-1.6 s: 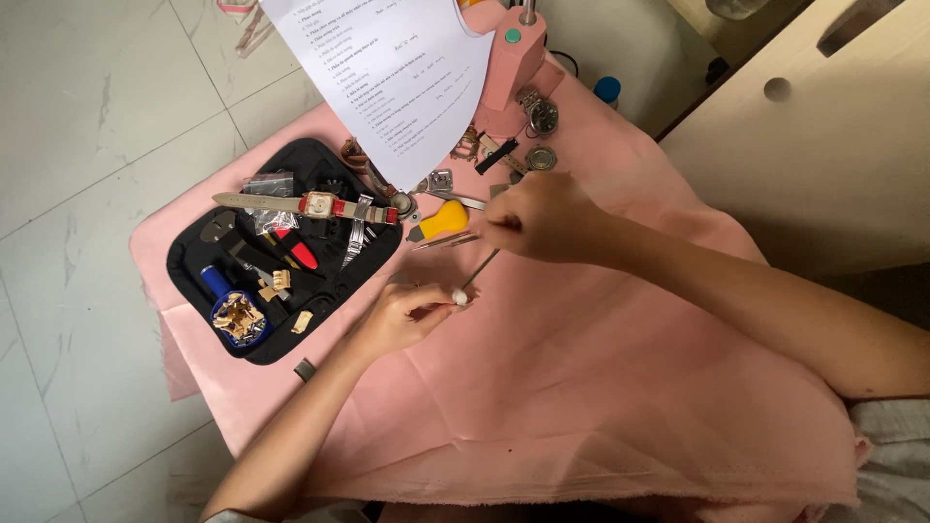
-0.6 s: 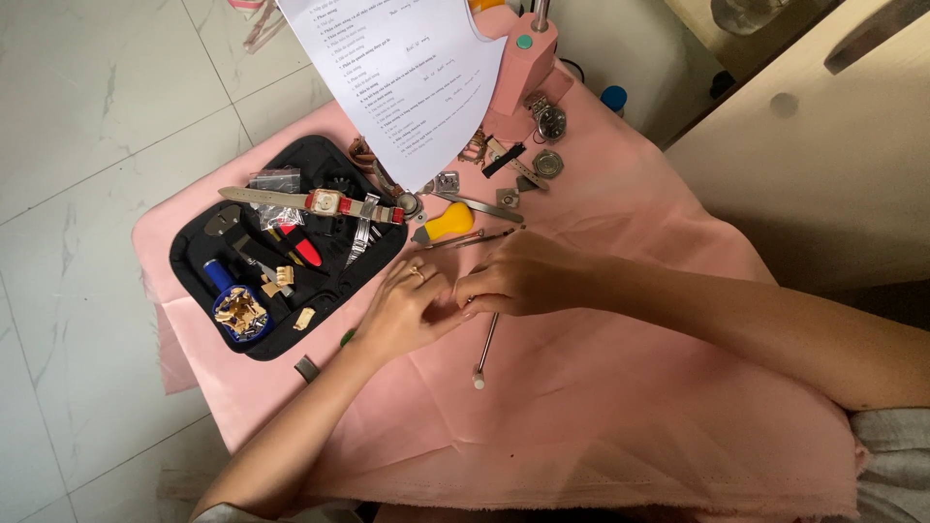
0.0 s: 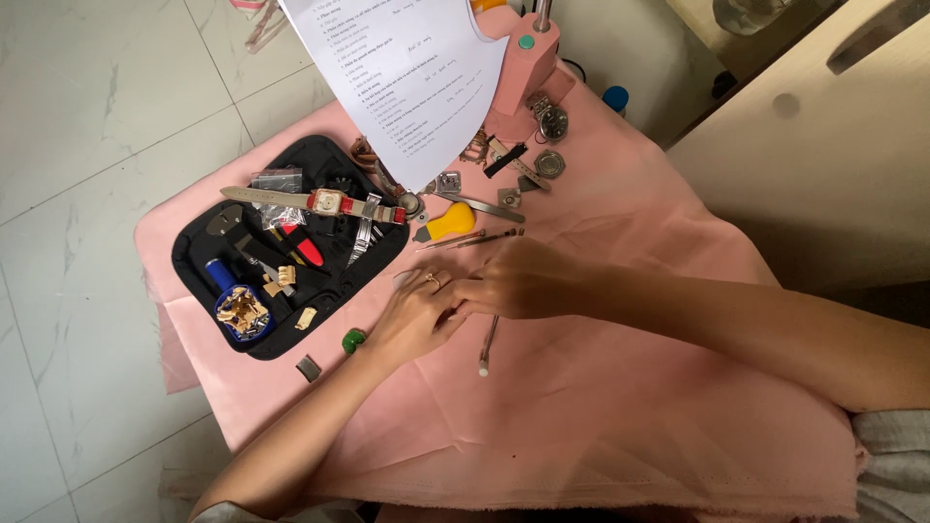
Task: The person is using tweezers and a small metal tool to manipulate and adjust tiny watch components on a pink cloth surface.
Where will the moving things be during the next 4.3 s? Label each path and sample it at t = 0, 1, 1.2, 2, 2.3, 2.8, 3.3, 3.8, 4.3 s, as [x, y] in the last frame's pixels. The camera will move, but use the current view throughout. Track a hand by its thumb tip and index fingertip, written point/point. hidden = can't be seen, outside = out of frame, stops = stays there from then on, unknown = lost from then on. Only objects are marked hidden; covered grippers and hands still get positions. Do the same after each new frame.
small watchmaker's hammer with white tip: [493, 327] [480, 338] [480, 337] [479, 331] [478, 327] [471, 325] [468, 315] stops
left hand: [467, 306]/[459, 302] [458, 304]/[445, 306] [461, 302]/[446, 304] [464, 294]/[450, 305] [458, 290]/[448, 300] [454, 287]/[447, 297] [453, 281]/[439, 297] [443, 279]/[435, 295] [435, 291]/[437, 300]
right hand: [466, 303]/[472, 293] [482, 291]/[487, 307] [496, 285]/[496, 311] [498, 298]/[495, 308] [498, 295]/[493, 307] [498, 282]/[490, 303] [487, 271]/[480, 284] stops

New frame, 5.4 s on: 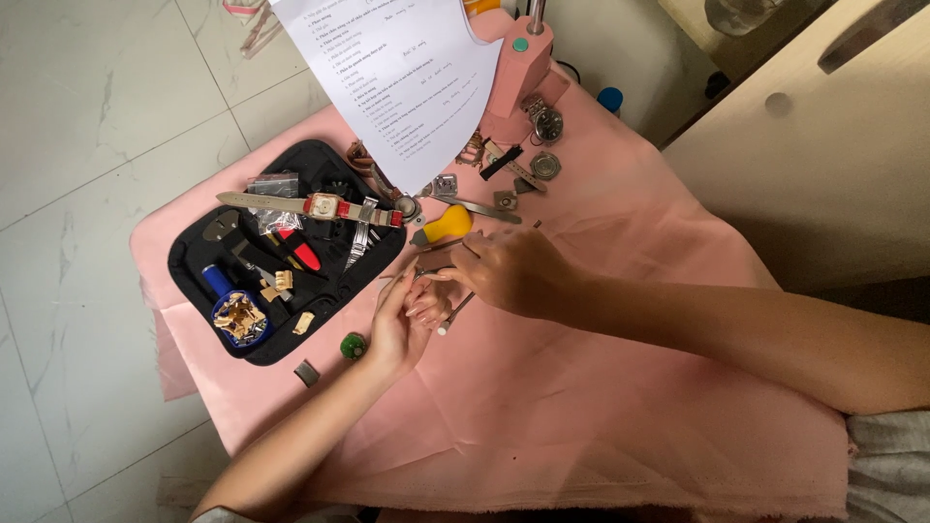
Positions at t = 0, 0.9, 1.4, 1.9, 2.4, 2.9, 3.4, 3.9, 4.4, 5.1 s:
small watchmaker's hammer with white tip: [466, 299] [463, 304] [464, 299] [469, 298] [469, 300] [471, 297] [470, 306] [492, 317] [463, 327] [474, 312]
metal pin punch: [427, 272] [425, 274] [416, 270] [411, 272] [411, 270] [417, 269] [421, 273] hidden hidden [450, 298]
left hand: [408, 273]/[417, 299] [406, 273]/[403, 303] [386, 261]/[404, 290] [373, 265]/[405, 290] [374, 260]/[403, 290] [392, 265]/[414, 300] [403, 269]/[420, 300] [467, 310]/[471, 296] [458, 302]/[462, 306] [455, 302]/[461, 306]
right hand: [447, 270]/[470, 263] [447, 276]/[468, 267] [444, 265]/[460, 266] [448, 269]/[446, 258] [446, 271]/[446, 258] [450, 262]/[444, 260] [450, 262]/[438, 265] [468, 292]/[478, 286] [467, 286]/[464, 292] [462, 289]/[493, 281]

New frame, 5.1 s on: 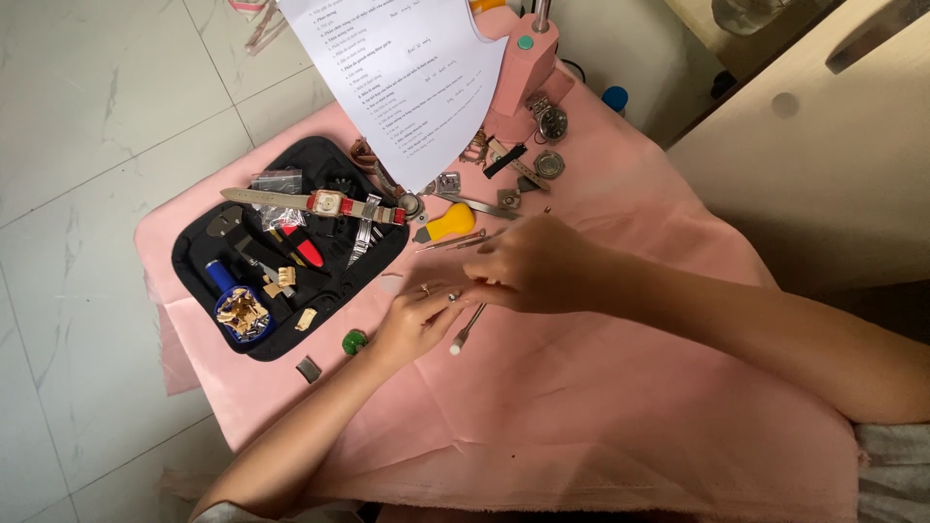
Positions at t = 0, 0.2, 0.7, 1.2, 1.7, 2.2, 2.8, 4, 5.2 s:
small watchmaker's hammer with white tip: [478, 311] [472, 281] [476, 279] [480, 271] [486, 260] [487, 256] [489, 253] [489, 258] [519, 287]
left hand: [459, 301]/[464, 305] [467, 300]/[470, 301] [469, 305]/[464, 313] [461, 304]/[451, 320] [464, 304]/[463, 310] [465, 304]/[465, 308] [466, 304]/[465, 308] [469, 302]/[464, 314] [463, 294]/[467, 295]
right hand: [466, 288]/[498, 280] [459, 255]/[510, 261] [479, 240]/[514, 254] [490, 233]/[525, 249] [472, 223]/[524, 242] [468, 228]/[518, 243] [477, 218]/[524, 237] [474, 214]/[528, 237] [514, 268]/[531, 278]

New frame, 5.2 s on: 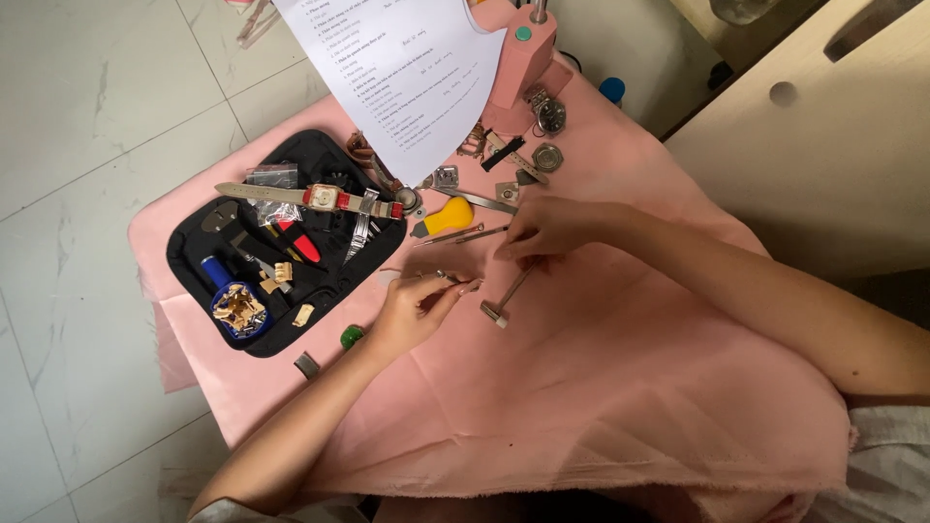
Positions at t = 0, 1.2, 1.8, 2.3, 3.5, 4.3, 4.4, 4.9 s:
small watchmaker's hammer with white tip: [517, 282] [521, 283] [520, 280] [519, 274] [491, 253] stops
metal pin punch: [446, 278] [456, 288] [453, 286] [450, 287] hidden [458, 294] stops
left hand: [461, 289]/[465, 289] [469, 295]/[471, 299] [465, 295]/[467, 297] [463, 296]/[466, 299] stops
right hand: [512, 262]/[530, 273] [508, 261]/[528, 272] [511, 261]/[525, 271] [514, 262]/[537, 268] [471, 222]/[539, 232] [485, 209]/[538, 228] [483, 214]/[534, 230] [480, 221]/[537, 235]

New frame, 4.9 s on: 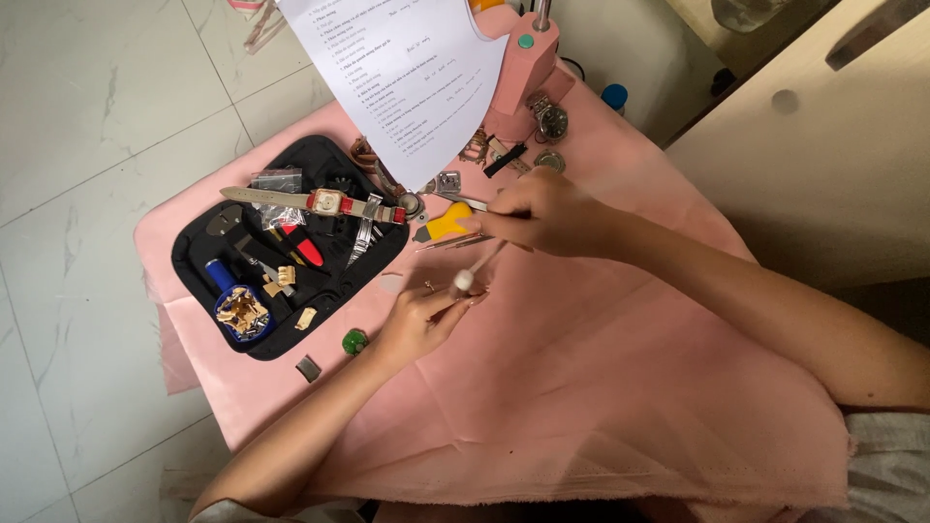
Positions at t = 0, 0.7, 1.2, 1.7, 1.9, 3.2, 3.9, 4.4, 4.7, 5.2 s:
small watchmaker's hammer with white tip: [496, 248] [489, 247] [489, 252] [532, 265] stops
metal pin punch: [460, 298] [461, 302] [461, 300] [443, 268] [438, 263] [446, 273] [455, 287] [445, 285] stops
left hand: [468, 302]/[468, 307] [478, 302]/[478, 305] [477, 305]/[459, 318] [463, 289]/[469, 292] [460, 283]/[470, 287] [466, 288]/[469, 287] [473, 295]/[470, 299] [472, 290]/[478, 272] [454, 280]/[463, 281] [461, 283]/[454, 293]
right hand: [480, 222]/[537, 237] [475, 217]/[530, 235] [473, 223]/[525, 241] [526, 241]/[569, 235] [532, 256]/[569, 252] [539, 260]/[554, 260] stops

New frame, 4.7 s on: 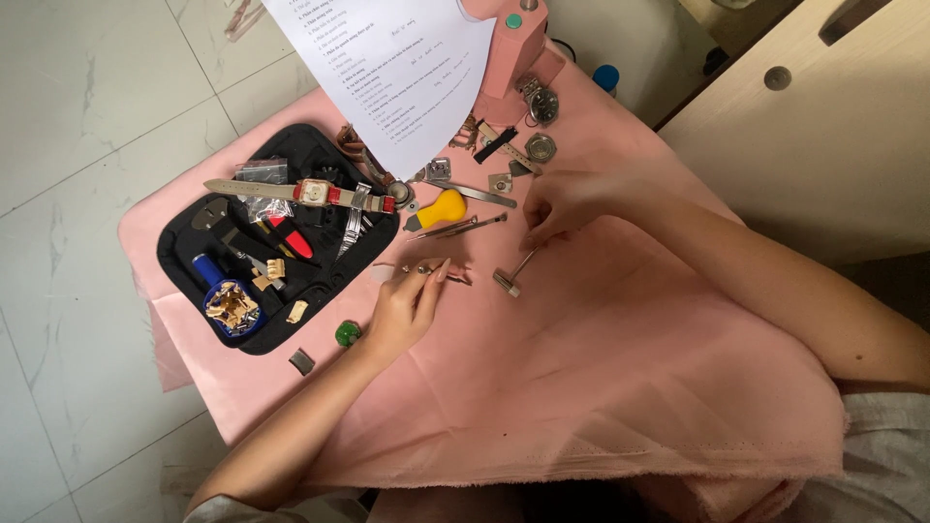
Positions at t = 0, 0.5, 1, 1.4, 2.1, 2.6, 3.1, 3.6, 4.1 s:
small watchmaker's hammer with white tip: [527, 257] [527, 256] [527, 255] [528, 255] [495, 228] [520, 243] stops
metal pin punch: [433, 272] [433, 275] [444, 296] [451, 302] [454, 304] [445, 293] [438, 279] stops
precision screwdriver: [477, 225] [477, 225] [477, 225] [477, 225] [477, 225] [477, 225] [477, 224] [487, 244] [487, 244]
left hand: [445, 269]/[454, 271] [452, 273]/[446, 282] [461, 286]/[454, 289] [466, 288]/[458, 290] [468, 292]/[460, 292] [461, 284]/[452, 291] [456, 275]/[448, 281] stops
right hand: [532, 246]/[547, 245] [528, 245]/[547, 245] [527, 247]/[548, 244] [526, 246]/[547, 244] [498, 209]/[542, 223] [519, 225]/[530, 222] [503, 225]/[504, 219] [496, 217]/[507, 210] [482, 221]/[483, 214]

